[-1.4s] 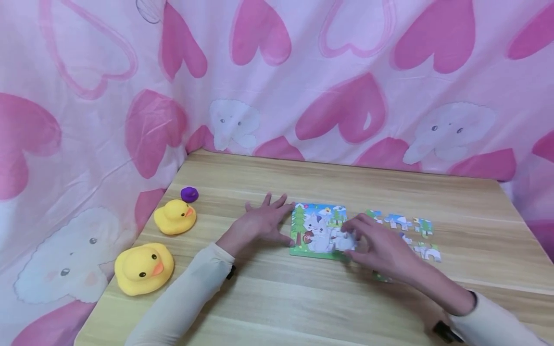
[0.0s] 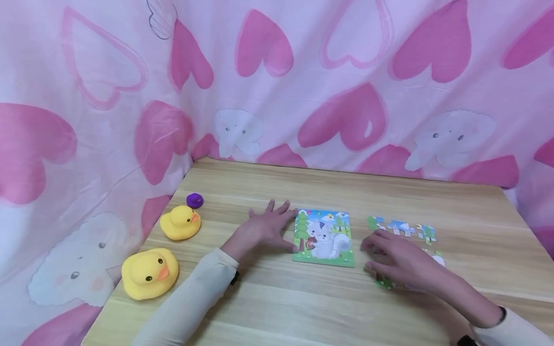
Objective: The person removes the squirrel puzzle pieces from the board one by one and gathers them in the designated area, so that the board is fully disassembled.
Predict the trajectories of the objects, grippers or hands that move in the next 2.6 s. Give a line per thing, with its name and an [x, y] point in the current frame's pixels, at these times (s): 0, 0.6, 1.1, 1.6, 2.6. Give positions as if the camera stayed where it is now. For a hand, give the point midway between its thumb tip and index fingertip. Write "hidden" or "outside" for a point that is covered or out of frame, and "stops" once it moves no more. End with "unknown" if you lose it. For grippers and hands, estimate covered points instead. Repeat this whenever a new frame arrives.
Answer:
green and white corner puzzle piece: [345, 258] [345, 258] [343, 257] [342, 252] [440, 278]
right hand: [367, 260] [341, 255] [339, 258] [339, 257] [436, 281]

